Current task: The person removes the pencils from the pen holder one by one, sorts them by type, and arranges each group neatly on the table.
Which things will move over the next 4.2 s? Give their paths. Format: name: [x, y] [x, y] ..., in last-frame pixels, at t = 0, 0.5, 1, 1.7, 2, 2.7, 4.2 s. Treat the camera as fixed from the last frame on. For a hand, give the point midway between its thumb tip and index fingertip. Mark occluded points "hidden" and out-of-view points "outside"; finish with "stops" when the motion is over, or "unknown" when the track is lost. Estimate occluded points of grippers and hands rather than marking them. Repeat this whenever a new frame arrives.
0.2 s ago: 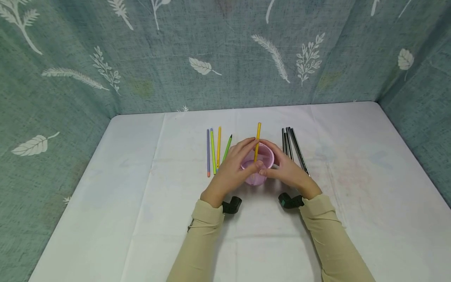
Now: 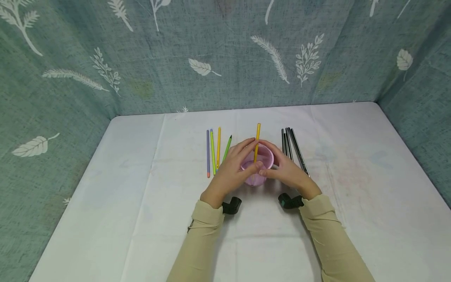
yellow pencil with blue eraser: [256, 148] [253, 148] [231, 139] [211, 140] [206, 139] [233, 147] [235, 161]
left hand: [252, 152] [249, 151] [224, 137] [201, 134] [198, 135] [228, 145] [231, 154]

